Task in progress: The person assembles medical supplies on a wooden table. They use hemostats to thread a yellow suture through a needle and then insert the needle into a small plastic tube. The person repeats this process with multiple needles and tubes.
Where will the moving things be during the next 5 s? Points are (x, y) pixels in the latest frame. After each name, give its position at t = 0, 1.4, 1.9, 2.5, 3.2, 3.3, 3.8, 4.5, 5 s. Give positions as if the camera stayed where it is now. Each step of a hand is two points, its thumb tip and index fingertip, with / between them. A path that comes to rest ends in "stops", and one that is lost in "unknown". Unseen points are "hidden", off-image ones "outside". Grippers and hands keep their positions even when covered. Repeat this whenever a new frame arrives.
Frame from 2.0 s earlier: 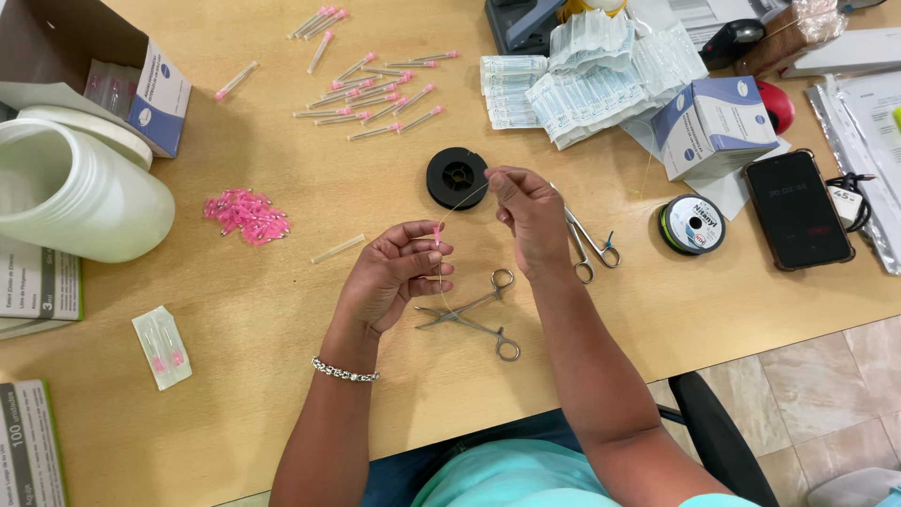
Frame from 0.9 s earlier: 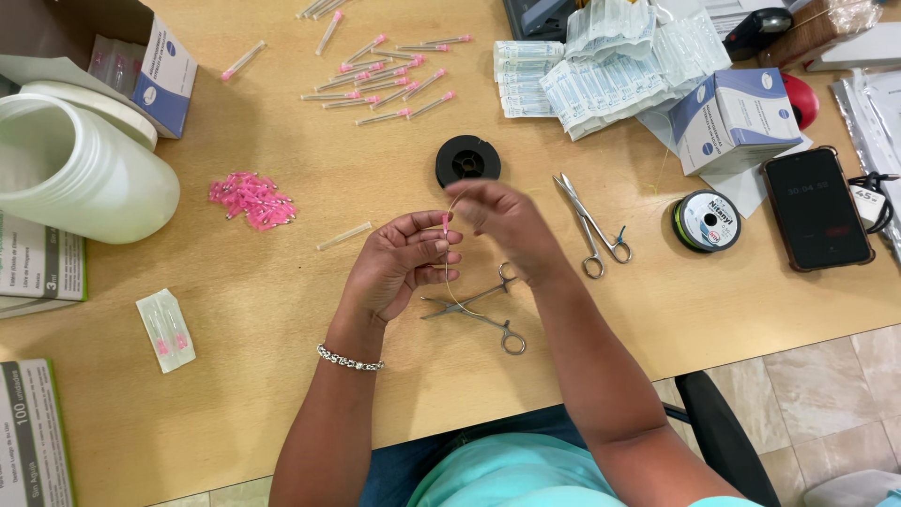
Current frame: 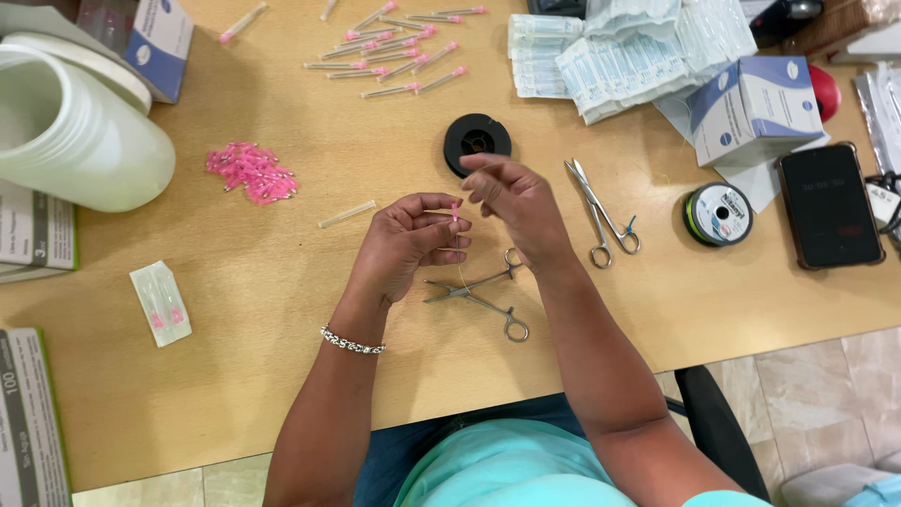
curved steel hemostat: (481, 294) (481, 294) (481, 294) (489, 294) (434, 260) (422, 250) (410, 230) (434, 217) (433, 225)
needle with pink hub: (456, 232) (459, 230) (400, 192) (392, 184) (383, 175) (387, 176) (380, 170) (406, 165) (428, 172)
yellow suture thread: (463, 199) (460, 186) (451, 131) (396, 131) (353, 123) (353, 125) (346, 122) (363, 128) (372, 137)
left hand: (460, 225)/(457, 202) (461, 226)/(457, 203) (400, 187)/(391, 168) (390, 182)/(375, 173) (375, 176)/(353, 174) (375, 176)/(354, 175) (371, 173)/(349, 172) (378, 172)/(381, 167) (403, 178)/(403, 174)
right hand: (469, 178)/(464, 169) (458, 192)/(459, 195) (457, 217)/(446, 205) (533, 323)/(520, 285) (405, 318)/(424, 297) (392, 307)/(413, 291) (385, 279)/(408, 280) (415, 262)/(442, 260) (413, 275)/(440, 270)

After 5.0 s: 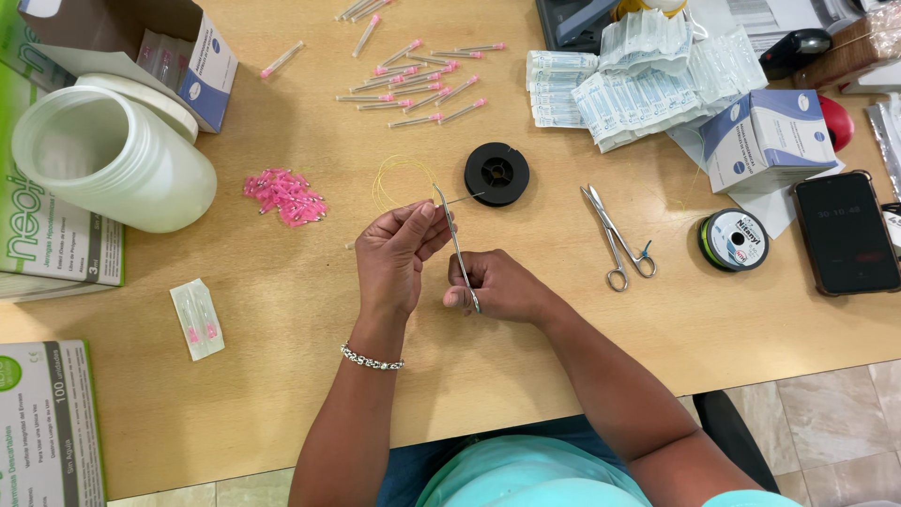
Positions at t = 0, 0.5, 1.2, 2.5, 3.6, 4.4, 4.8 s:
curved steel hemostat: (458, 251) (458, 249) (459, 248) (461, 249) (458, 259) (485, 287) (488, 287)
needle with pink hub: (455, 201) (455, 201) (458, 200) (454, 200) (453, 207) (438, 183) (487, 216)
yellow suture thread: (403, 169) (403, 169) (407, 174) (406, 174) (396, 180) (390, 178) (441, 193)
left hand: (431, 207)/(431, 203) (431, 208)/(431, 204) (433, 210)/(437, 206) (425, 208)/(437, 207) (429, 215)/(436, 213) (414, 207)/(428, 203) (462, 229)/(473, 230)
right hand: (438, 299)/(464, 295) (439, 295)/(464, 297) (441, 293)/(471, 295) (445, 292)/(471, 304) (447, 307)/(466, 316) (510, 297)/(491, 247) (473, 227)/(476, 224)

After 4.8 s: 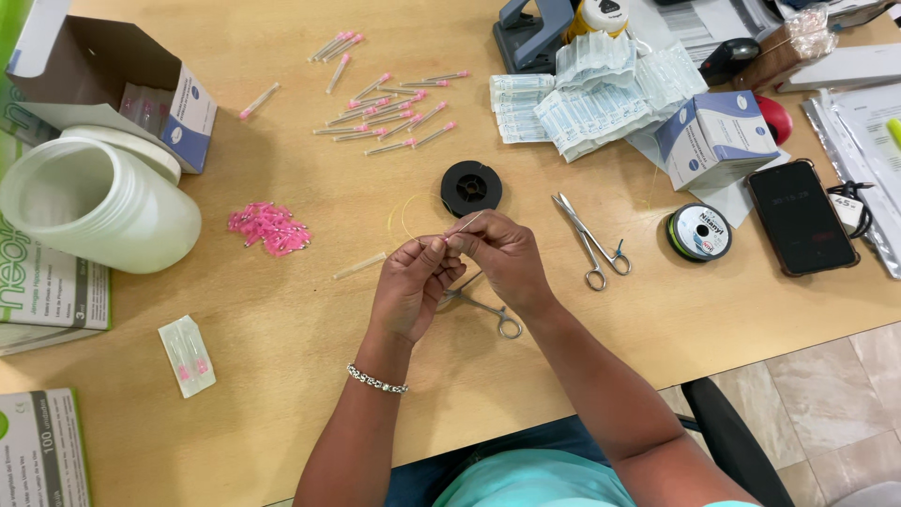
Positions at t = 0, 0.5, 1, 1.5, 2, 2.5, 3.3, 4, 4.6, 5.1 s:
needle with pink hub: (462, 227) (555, 202) hidden hidden hidden (437, 246) (449, 276) (453, 281) stops
yellow suture thread: (417, 210) (452, 216) (445, 222) (440, 228) (485, 192) (441, 208) (460, 214) (454, 208) (446, 235) (447, 235)
left hand: (440, 242)/(450, 242) (295, 218)/(301, 218) (106, 291)/(110, 284) (293, 212)/(275, 215) (430, 269)/(428, 272) (433, 246)/(431, 242) (454, 266)/(451, 262) (453, 267)/(456, 261) (459, 273)/(462, 266) (460, 272)/(463, 265)
right hand: (449, 238)/(452, 235) (593, 153)/(598, 162) (774, 174)/(760, 181) (445, 240)/(455, 240) (441, 260)/(455, 263) (451, 244)/(444, 241) (490, 203)/(517, 175) (473, 216)/(476, 233) (467, 235)/(470, 242) (459, 239)/(464, 245)

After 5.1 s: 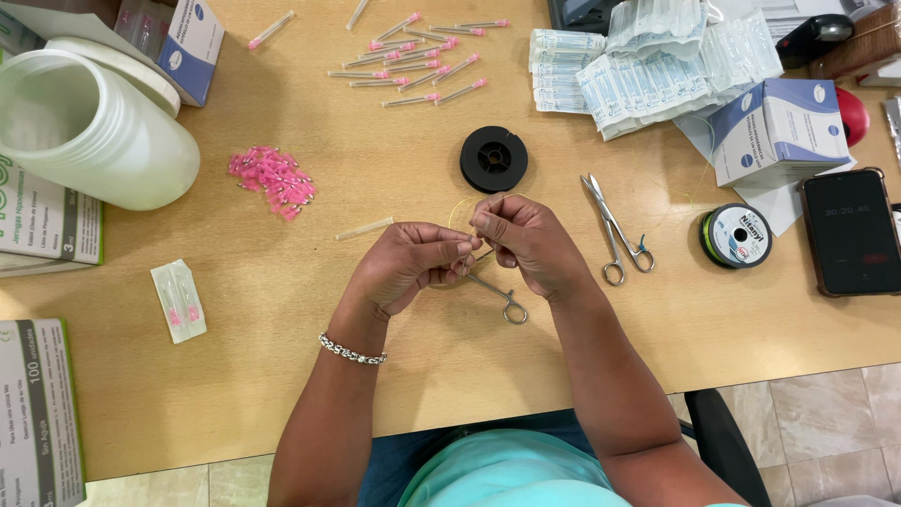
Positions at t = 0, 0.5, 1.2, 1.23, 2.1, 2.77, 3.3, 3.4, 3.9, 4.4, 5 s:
needle with pink hub: (467, 256) (466, 254) (464, 254) (465, 254) (464, 252) (461, 250) (463, 251) (463, 250) (465, 253) (450, 234) (483, 200)
yellow suture thread: (462, 207) (463, 206) (463, 202) (464, 202) (465, 201) (463, 201) (462, 202) (462, 202) (463, 201) (474, 177) (477, 158)
left hand: (471, 249)/(475, 242) (468, 248)/(471, 242) (469, 245)/(471, 240) (468, 245)/(470, 240) (471, 246)/(472, 238) (467, 245)/(468, 235) (469, 246)/(466, 237) (467, 245)/(465, 236) (469, 244)/(466, 238) (456, 228)/(454, 224) (475, 195)/(476, 192)
right hand: (475, 213)/(479, 220) (471, 217)/(472, 225) (473, 216)/(472, 226) (473, 217)/(472, 226) (476, 215)/(472, 213) (471, 216)/(470, 219) (471, 213)/(471, 217) (470, 213)/(472, 217) (465, 217)/(467, 221) (540, 210)/(535, 199) (620, 274)/(633, 255)

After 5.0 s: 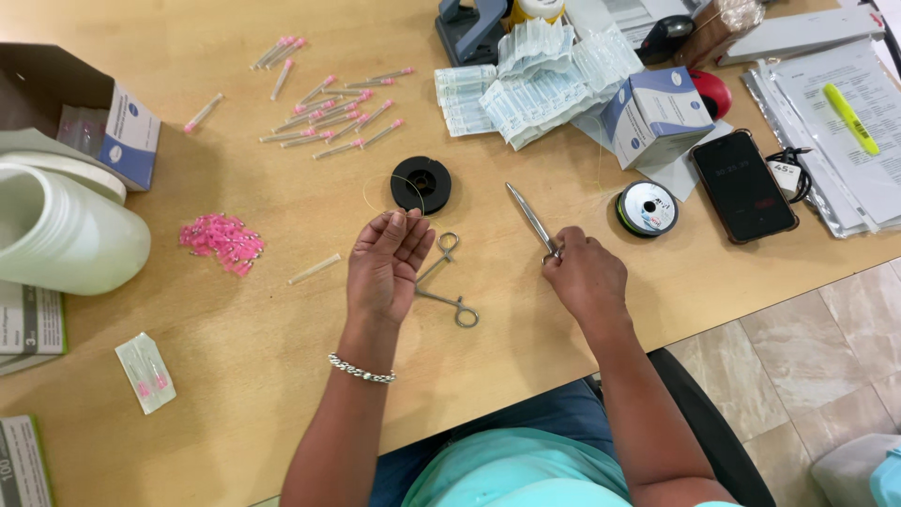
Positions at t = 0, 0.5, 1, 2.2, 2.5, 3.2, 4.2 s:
steel scissors: (539, 230) (479, 275) (452, 281) (490, 252) (532, 241) (525, 231) (525, 231)
needle with pink hub: (408, 220) (418, 230) (417, 230) (419, 234) (432, 239) (401, 250) (403, 252)
yellow suture thread: (394, 184) (399, 191) (401, 201) (405, 196) (419, 202) (388, 222) (386, 230)
left hand: (399, 216)/(401, 214) (404, 226)/(407, 225) (407, 229)/(409, 228) (409, 229)/(413, 227) (428, 234)/(433, 231) (397, 250)/(402, 248) (402, 250)/(403, 252)
right hand: (554, 261)/(564, 242) (462, 323)/(483, 303) (439, 331)/(465, 311) (475, 301)/(494, 280) (541, 285)/(554, 239) (390, 225)/(391, 233) (398, 226)/(395, 228)

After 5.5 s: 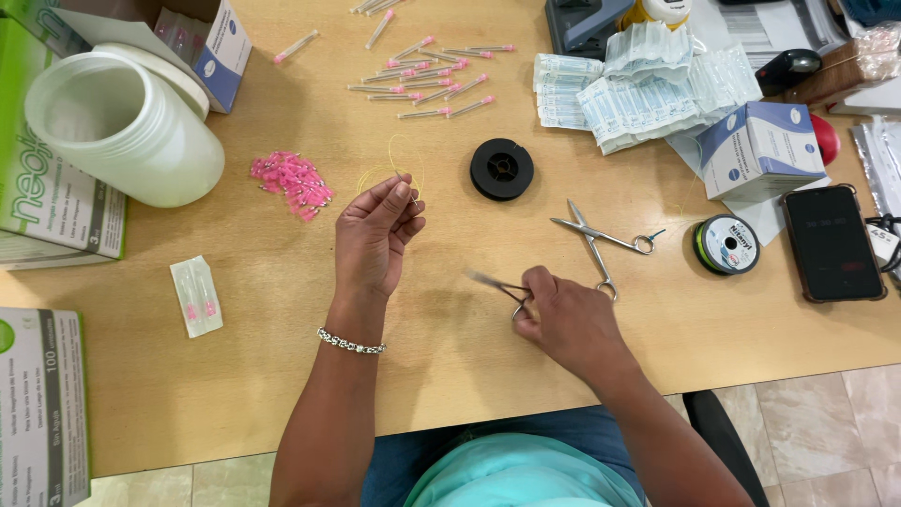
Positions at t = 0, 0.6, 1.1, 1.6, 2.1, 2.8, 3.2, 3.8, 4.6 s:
curved steel hemostat: (507, 289) (460, 233) stops
needle with pink hub: (404, 184) (432, 197) (452, 197) (446, 197) (446, 198) (429, 194) (451, 202) (448, 203) (446, 209)
yellow suture thread: (386, 163) (392, 168) (397, 166) (393, 170) (394, 170) (462, 167) (481, 188) (484, 198) (476, 182)
left hand: (405, 186)/(406, 177) (434, 204)/(429, 192) (448, 209)/(443, 201) (446, 210)/(442, 197) (444, 208)/(442, 197) (431, 199)/(429, 191) (449, 209)/(445, 200) (448, 213)/(444, 203) (441, 217)/(443, 206)
right hand: (522, 317)/(535, 293) (498, 258)/(449, 272) (506, 247)/(457, 272) (497, 243)/(468, 274) (464, 257)/(477, 280) (510, 250)/(458, 284) (514, 234)/(466, 280) (505, 230)/(471, 279) (497, 239)/(489, 284)

